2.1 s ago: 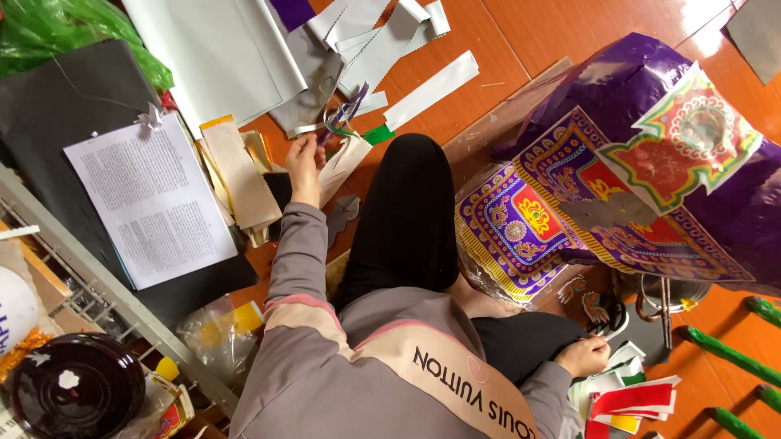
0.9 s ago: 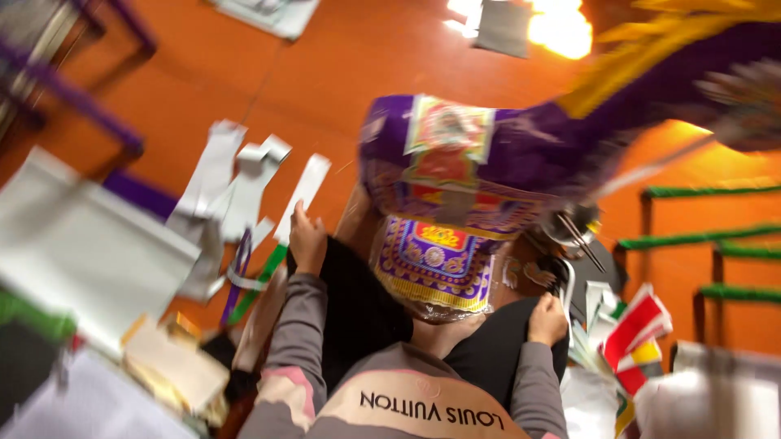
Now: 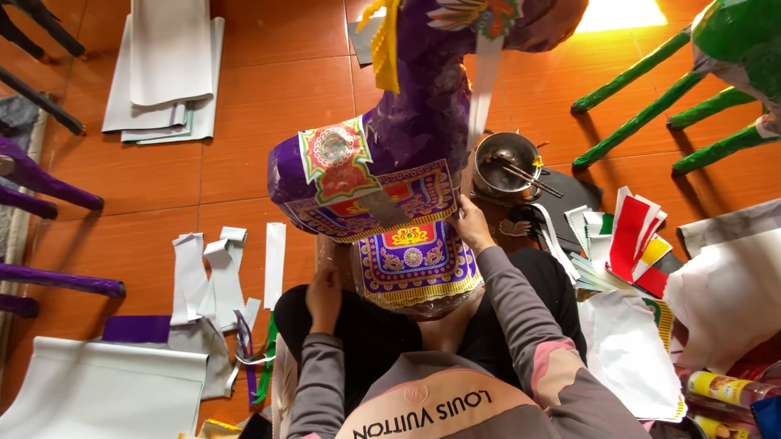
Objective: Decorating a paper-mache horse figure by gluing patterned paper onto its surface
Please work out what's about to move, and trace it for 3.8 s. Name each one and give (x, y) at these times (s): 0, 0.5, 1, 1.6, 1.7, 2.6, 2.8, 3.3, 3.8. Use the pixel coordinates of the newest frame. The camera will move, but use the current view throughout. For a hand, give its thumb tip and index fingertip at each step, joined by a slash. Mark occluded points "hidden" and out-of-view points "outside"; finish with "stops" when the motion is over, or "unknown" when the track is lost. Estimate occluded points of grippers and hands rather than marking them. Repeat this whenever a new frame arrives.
purple paper-mache horse with patterned saddle: (390, 134) (296, 153) (369, 147) (401, 97) (401, 96) (398, 86) (398, 86) (393, 81) (386, 74)
left hand: (335, 272)/(334, 268) (406, 271)/(393, 258) (396, 294)/(379, 276) (368, 223)/(356, 203) (366, 225)/(354, 203) (372, 276)/(372, 269) (385, 268)/(381, 256) (400, 137)/(340, 66) (405, 143)/(350, 67)
right hand: (438, 218)/(444, 195) (405, 248)/(403, 226) (430, 240)/(424, 230) (420, 197)/(428, 185) (422, 196)/(428, 182) (449, 276)/(447, 268) (436, 263)/(437, 264) (470, 123)/(459, 84) (439, 129)/(421, 97)

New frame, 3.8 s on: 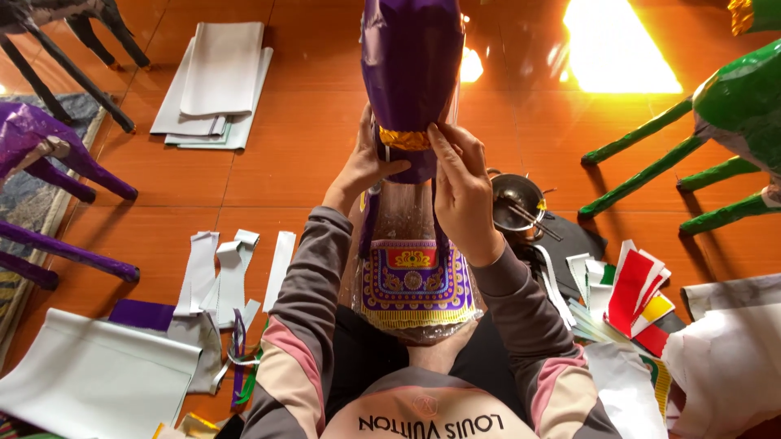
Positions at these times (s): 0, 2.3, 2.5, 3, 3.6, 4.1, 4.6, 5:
purple paper-mache horse with patterned saddle: (410, 110) (419, 124) stops
white-backed paper with green and red floral print: (625, 390) (457, 245) (532, 261) (647, 388) (623, 398) stops
white-backed scalloped paper with purple print: hidden hidden hidden hidden hidden (732, 349) outside (442, 317)
left hand: (418, 171)/(378, 100) (392, 307)/(394, 291) (386, 309)/(391, 305) (392, 309)/(396, 307) (404, 318)/(404, 316) (404, 321)/(405, 320) (414, 322)/(415, 323) (372, 298)/(378, 289)
right hand: (441, 155)/(428, 126) (436, 297)/(443, 288) (539, 315)/(550, 306) outside/(684, 436) (673, 385)/(671, 391) (699, 376)/(697, 369) (707, 338)/(707, 347) (402, 383)/(393, 377)

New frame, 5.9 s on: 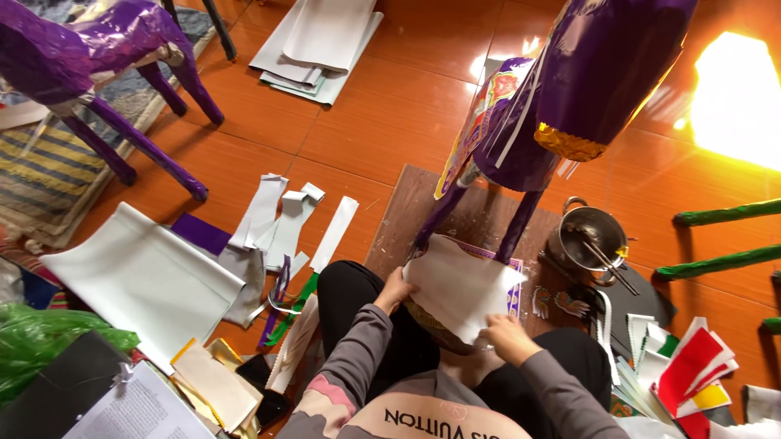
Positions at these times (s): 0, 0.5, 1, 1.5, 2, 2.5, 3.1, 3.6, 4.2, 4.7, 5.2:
white-backed scalloped paper with purple print: (461, 288) (455, 296) (455, 298) (442, 286) (446, 288) (446, 288) (441, 280) (443, 280) (441, 283) (441, 281) (441, 291)
wooden glue stick: (609, 266) (593, 252) (584, 248) (566, 253) (535, 329) (512, 300) (427, 262) (422, 284) (423, 285) (432, 271) (479, 277)
left hand: (418, 289)/(413, 276) (421, 278)/(412, 273) (421, 295)/(419, 278) (414, 295)/(406, 273) (414, 303)/(407, 272) (410, 307)/(409, 279) (413, 270)/(404, 264) (408, 270)/(405, 269) (390, 263)/(406, 269) (409, 272)/(407, 270) (404, 292)/(407, 276)
right hand: (485, 343)/(482, 339) (597, 288)/(610, 279) (598, 265)/(595, 257) (583, 278)/(577, 273) (544, 343)/(540, 330) (509, 318)/(507, 300) (446, 287)/(435, 275) (436, 312)/(430, 296) (439, 311)/(432, 302) (452, 292)/(444, 287) (501, 304)/(492, 293)

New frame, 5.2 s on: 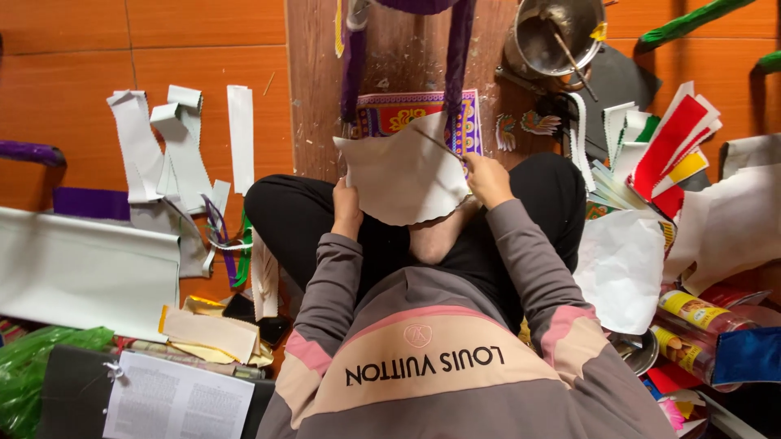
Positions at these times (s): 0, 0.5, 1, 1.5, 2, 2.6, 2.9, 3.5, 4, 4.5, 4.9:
wooden glue stick: (441, 145) (498, 148) (482, 130) (541, 112) (541, 102) stops
left hand: (362, 192)/(359, 170) (360, 186)/(356, 167) (361, 180)/(359, 163) (364, 171)/(370, 155) (361, 167)/(365, 155) (361, 164)/(363, 154) (361, 162)/(358, 152) stops
right hand: (472, 169)/(460, 158) (521, 157)/(510, 148) (501, 146)/(491, 135) (550, 145)/(549, 135) (546, 138)/(550, 137) stops

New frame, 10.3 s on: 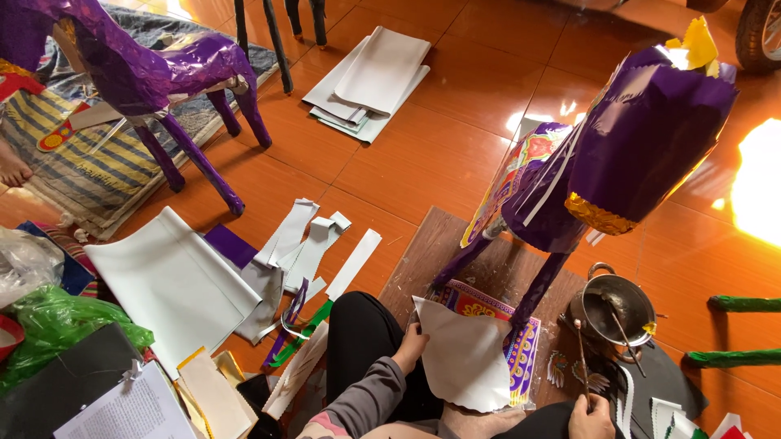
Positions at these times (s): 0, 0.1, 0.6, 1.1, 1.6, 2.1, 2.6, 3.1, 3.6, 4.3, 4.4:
wooden glue stick: (583, 361) (583, 360) (582, 362) (582, 360) (580, 359) (580, 360) (581, 359) (581, 359) (586, 359) (597, 311) (592, 328)
right hand: (584, 395)/(586, 397) (583, 395)/(586, 397) (583, 397)/(585, 398) (583, 395)/(585, 397) (582, 395)/(584, 396) (582, 395)/(584, 396) (582, 395)/(585, 397) (581, 396)/(584, 397) (585, 392)/(587, 391) (612, 347)/(607, 334) (607, 362)/(598, 353)

